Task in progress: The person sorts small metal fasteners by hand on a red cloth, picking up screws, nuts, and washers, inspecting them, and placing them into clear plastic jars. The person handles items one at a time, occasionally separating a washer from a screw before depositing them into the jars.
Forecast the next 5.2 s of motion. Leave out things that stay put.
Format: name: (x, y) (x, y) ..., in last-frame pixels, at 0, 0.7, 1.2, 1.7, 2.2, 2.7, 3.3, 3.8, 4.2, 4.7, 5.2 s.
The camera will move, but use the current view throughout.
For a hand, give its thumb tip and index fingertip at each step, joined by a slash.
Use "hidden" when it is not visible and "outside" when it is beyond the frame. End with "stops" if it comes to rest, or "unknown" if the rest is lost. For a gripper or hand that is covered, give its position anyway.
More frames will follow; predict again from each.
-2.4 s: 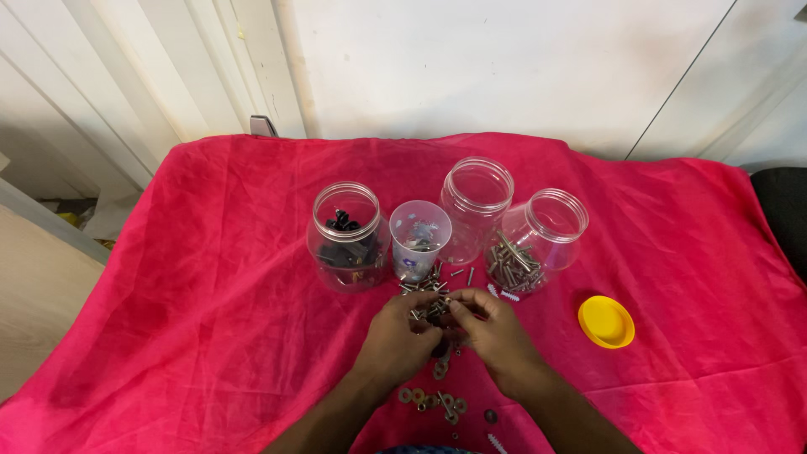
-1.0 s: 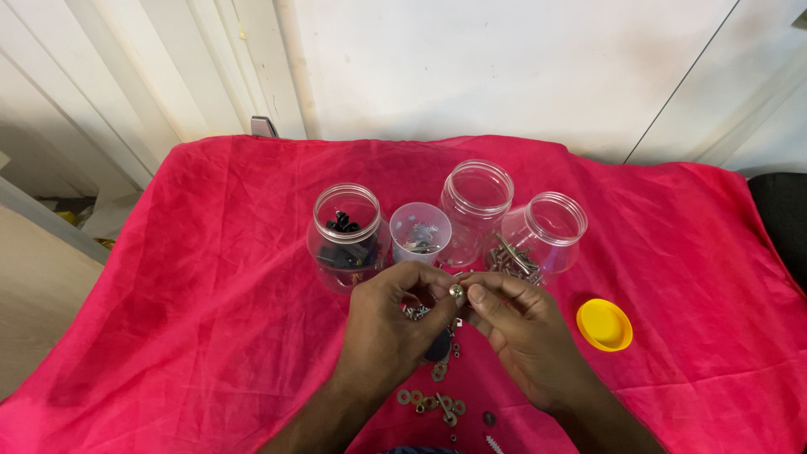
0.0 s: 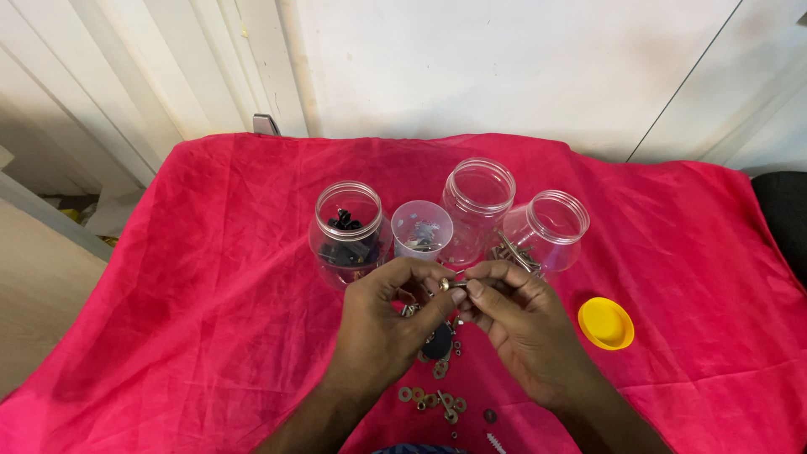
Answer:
long metal screw: (455, 285) (467, 275) (472, 276) (476, 271) (473, 274) (469, 282) (490, 252) (554, 211) hidden hidden hidden
left hand: (458, 296)/(450, 280) (450, 289)/(443, 277) (453, 292)/(450, 275) (455, 288)/(452, 269) (452, 289)/(450, 272) (455, 278)/(458, 264) (482, 267)/(480, 249) (544, 246)/(549, 216) (561, 233)/(563, 201) (521, 272)/(527, 251) (423, 337)/(400, 296)
right hand: (480, 285)/(474, 275) (498, 280)/(495, 269) (507, 283)/(505, 266) (508, 284)/(501, 266) (504, 286)/(500, 273) (487, 301)/(484, 287) (503, 278)/(497, 263) (557, 228)/(559, 210) (576, 208)/(572, 206) (541, 258)/(530, 260) (457, 334)/(475, 318)

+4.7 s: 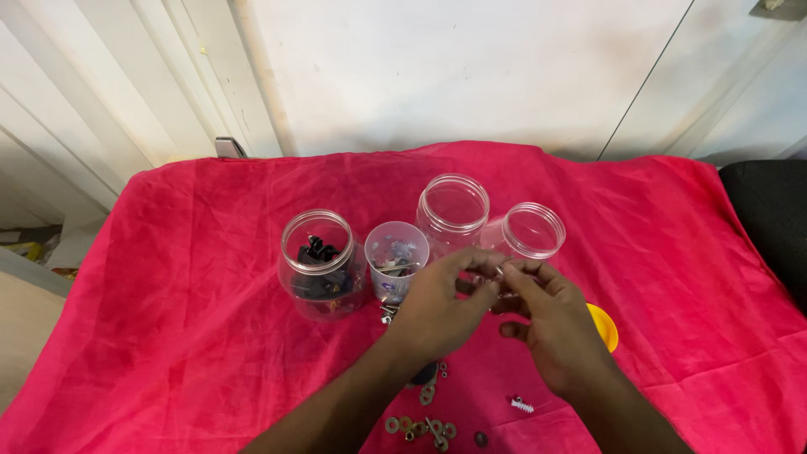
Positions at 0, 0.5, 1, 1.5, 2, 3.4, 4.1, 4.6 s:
black crescent-shaped plastic piece: (426, 373) (426, 373) (411, 361) (397, 350) (400, 338) (422, 310) (427, 299) (423, 295)
left hand: (494, 287)/(500, 264) (403, 356)/(377, 315) (417, 355)/(387, 322) (413, 352)/(402, 328) (404, 350)/(402, 316) (396, 290)/(406, 303) (410, 302)/(414, 286) (417, 305)/(414, 278)
right hand: (514, 270)/(504, 271) (437, 350)/(456, 329) (409, 346)/(421, 319) (411, 343)/(410, 333) (417, 348)/(416, 328) (467, 292)/(463, 284) (478, 285)/(460, 269) (475, 285)/(474, 271)

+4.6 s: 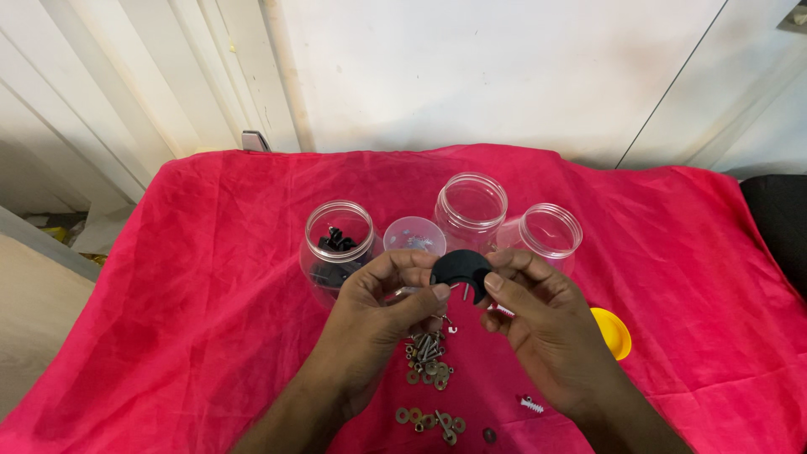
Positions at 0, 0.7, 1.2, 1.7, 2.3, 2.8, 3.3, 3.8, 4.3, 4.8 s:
black crescent-shaped plastic piece: (462, 269) (449, 273) (391, 228) (349, 220) hidden hidden hidden hidden hidden hidden
left hand: (441, 293)/(438, 268) (434, 291)/(430, 275) (368, 249)/(372, 229) (333, 234)/(336, 227) (323, 237)/(322, 223) (385, 281)/(388, 271) (419, 397)/(398, 313) (420, 405)/(418, 324) (425, 379)/(421, 329) (424, 374)/(432, 340)
right hand: (497, 278)/(496, 264) (484, 279)/(485, 270) (429, 235)/(412, 223) (370, 232)/(361, 212) (368, 238)/(360, 221) (423, 266)/(404, 259) (439, 374)/(466, 312) (441, 386)/(455, 317) (434, 389)/(443, 324) (438, 369)/(437, 335)

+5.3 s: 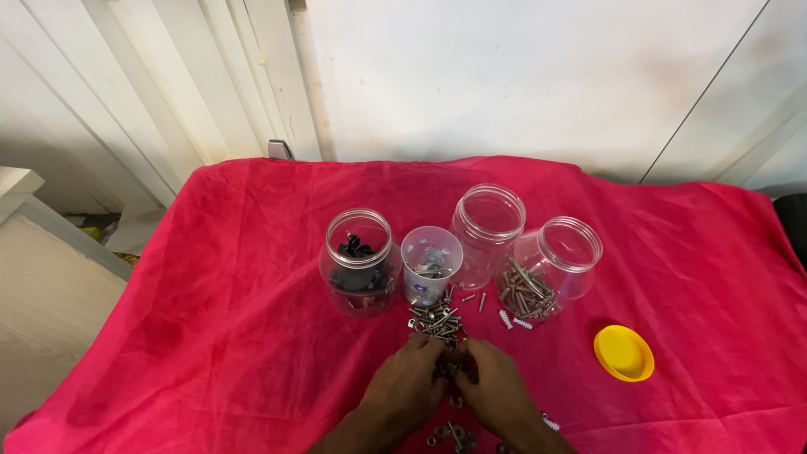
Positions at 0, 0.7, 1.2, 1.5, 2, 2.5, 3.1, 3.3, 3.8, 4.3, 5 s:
short silver screw: hidden (457, 343) (473, 329) (473, 331) (492, 334) (494, 334) (491, 332) (494, 333) (496, 332) (492, 326) (531, 274)
left hand: (442, 380)/(443, 356) (456, 348)/(452, 339) (466, 335)/(464, 327) (469, 338)/(466, 330) (489, 346)/(492, 330) (489, 348)/(491, 334) (486, 348)/(486, 331) (490, 346)/(488, 327) (490, 345)/(486, 318) (485, 339)/(483, 321) (517, 283)/(517, 268)
right hand: (457, 374)/(457, 359) (466, 350)/(460, 346) (492, 334)/(479, 333) (487, 340)/(473, 336) (501, 337)/(488, 326) (501, 338)/(487, 329) (509, 334)/(501, 329) (513, 329)/(499, 329) (522, 329)/(507, 319) (513, 335)/(502, 323) (544, 286)/(534, 265)

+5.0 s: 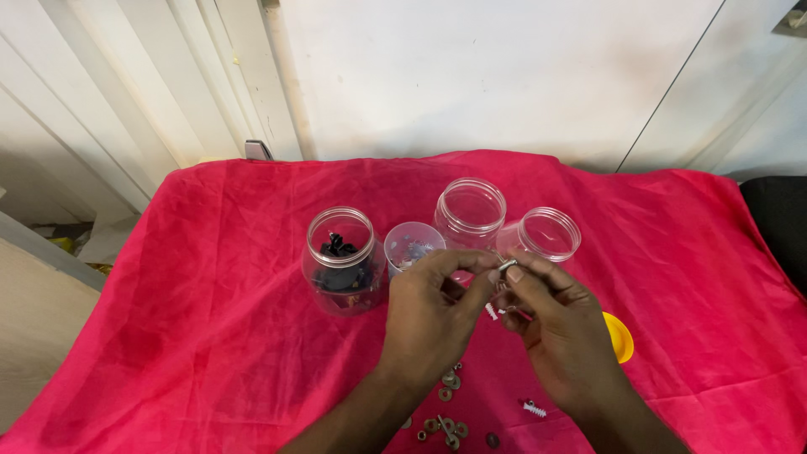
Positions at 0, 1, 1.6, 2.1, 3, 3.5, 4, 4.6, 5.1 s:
short wide-headed screw: hidden hidden hidden hidden hidden (420, 316) (426, 310) (439, 309) (444, 301)
left hand: (492, 274)/(493, 259) (510, 231)/(512, 222) (434, 277)/(435, 275) (402, 327)/(393, 309) (413, 326)/(407, 305) (414, 328)/(416, 310) (419, 322)/(418, 311) (435, 318)/(436, 311) (439, 308)/(444, 302)
right hand: (520, 276)/(511, 256) (563, 250)/(559, 223) (498, 268)/(482, 256) (450, 303)/(446, 284) (420, 330)/(410, 307) (421, 322)/(421, 310) (432, 313)/(430, 306) (453, 318)/(440, 303) (460, 312)/(447, 294)

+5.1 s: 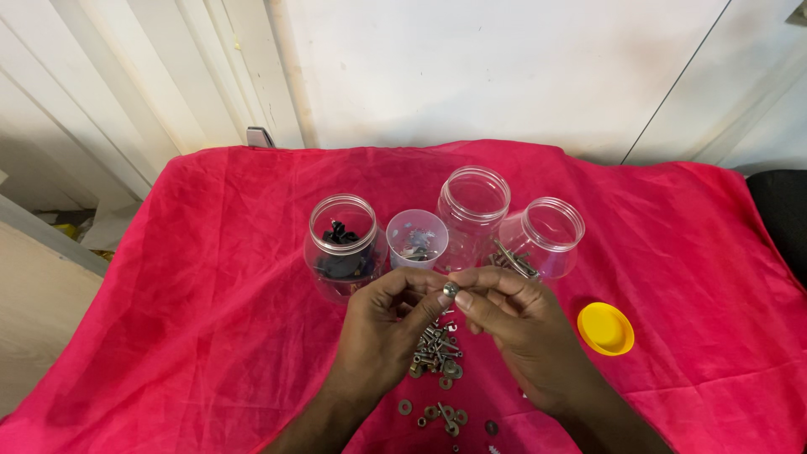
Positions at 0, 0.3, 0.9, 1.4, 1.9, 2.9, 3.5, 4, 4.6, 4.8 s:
short wide-headed screw: (450, 289) (454, 285) (458, 284) (470, 271) (467, 270) (468, 280) (471, 275) (475, 276) (565, 211) (570, 210)
left hand: (445, 295)/(451, 290) (449, 291)/(452, 286) (447, 295)/(446, 279) (454, 286)/(452, 271) (456, 285)/(452, 273) (470, 294)/(463, 267) (458, 293)/(452, 275) (466, 288)/(463, 273) (555, 226)/(558, 199) (565, 221)/(566, 195)
right hand: (467, 300)/(454, 282) (471, 295)/(461, 277) (485, 286)/(477, 276) (497, 276)/(488, 262) (493, 279)/(483, 265) (498, 267)/(474, 278) (499, 268)/(485, 272) (497, 276)/(488, 287) (581, 218)/(571, 218) (588, 213)/(574, 213)

